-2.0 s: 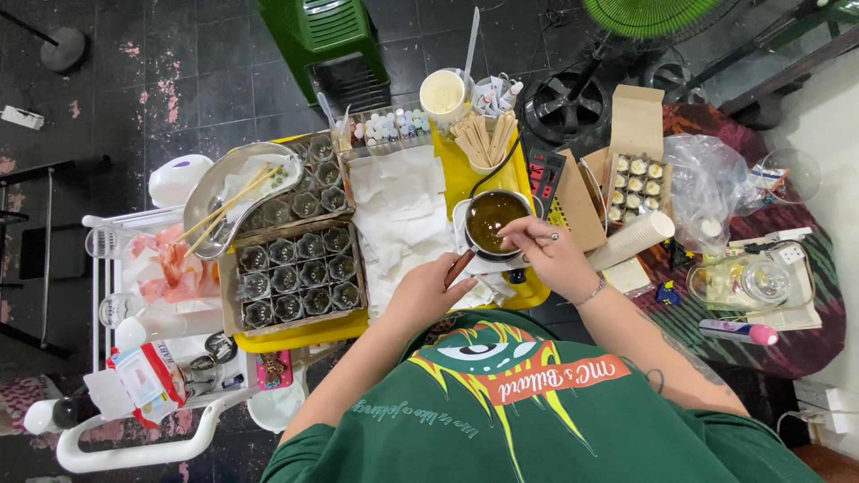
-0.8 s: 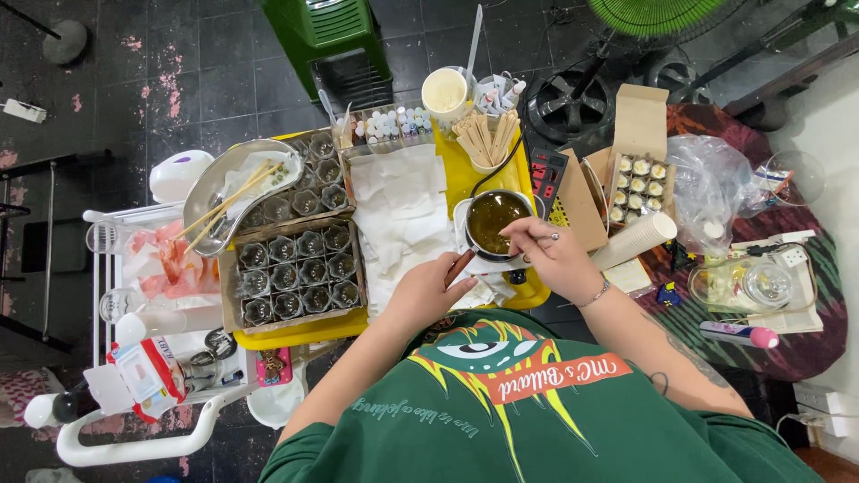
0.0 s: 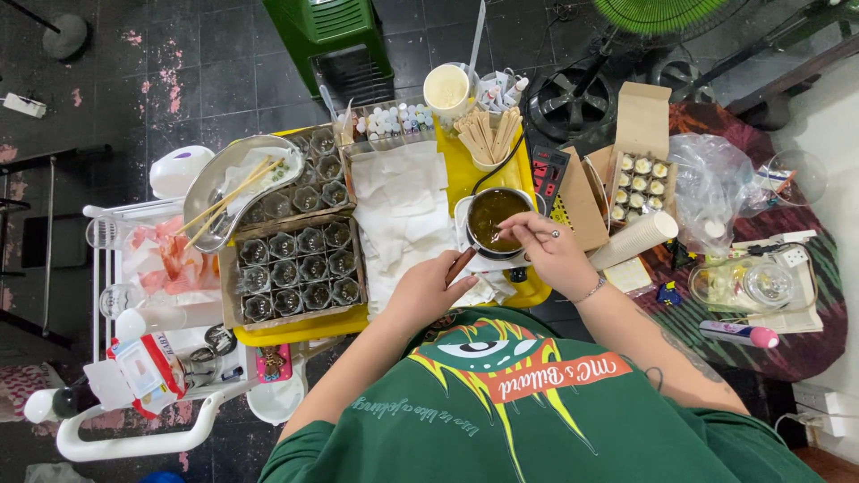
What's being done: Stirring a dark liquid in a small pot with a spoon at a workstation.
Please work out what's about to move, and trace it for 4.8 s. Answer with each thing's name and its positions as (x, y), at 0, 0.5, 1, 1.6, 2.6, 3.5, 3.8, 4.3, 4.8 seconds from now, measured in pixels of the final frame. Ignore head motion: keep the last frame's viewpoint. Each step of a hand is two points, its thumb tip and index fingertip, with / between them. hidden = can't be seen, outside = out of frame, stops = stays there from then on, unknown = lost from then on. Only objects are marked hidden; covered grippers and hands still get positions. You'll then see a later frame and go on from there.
small metal spoon: (505, 232) (517, 233) (528, 219) (520, 221) (514, 228) (516, 215) (515, 227) (527, 207) (513, 209)
right hand: (516, 229)/(503, 229) (524, 226)/(511, 227) (540, 211)/(531, 209) (530, 210)/(520, 207) (521, 224)/(507, 222) (530, 215)/(520, 209) (524, 226)/(511, 221) (543, 211)/(532, 206) (530, 215)/(518, 208)

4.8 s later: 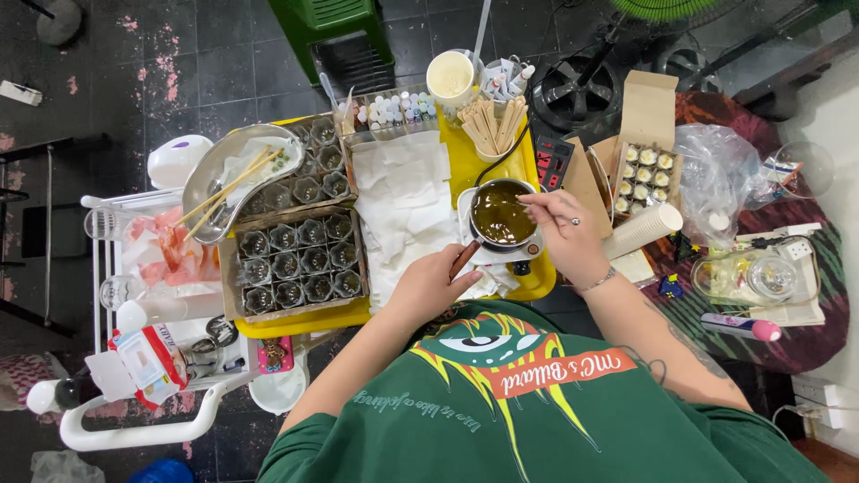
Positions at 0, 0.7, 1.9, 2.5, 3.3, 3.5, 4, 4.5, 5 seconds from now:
small metal spoon: (518, 203) (523, 204) (516, 208) (516, 209) (532, 202) (540, 218) (519, 193) (510, 220) (527, 210)
right hand: (535, 208)/(523, 201) (540, 202)/(528, 197) (535, 208)/(525, 211) (533, 210)/(524, 211) (548, 197)/(539, 198) (552, 208)/(542, 208) (528, 185)/(520, 187) (513, 213)/(506, 215) (536, 204)/(526, 203)

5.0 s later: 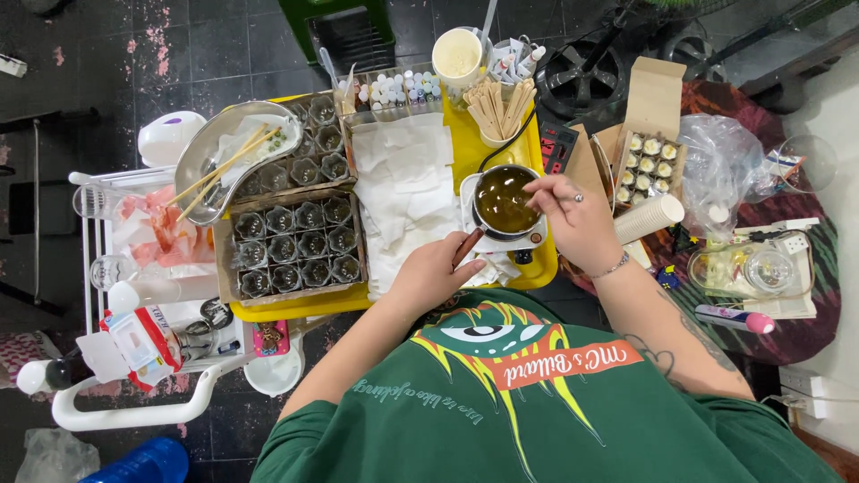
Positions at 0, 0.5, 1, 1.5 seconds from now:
right hand: (541, 195)/(531, 192) (565, 189)/(552, 188) (557, 194)/(545, 190) (529, 206)/(517, 205)

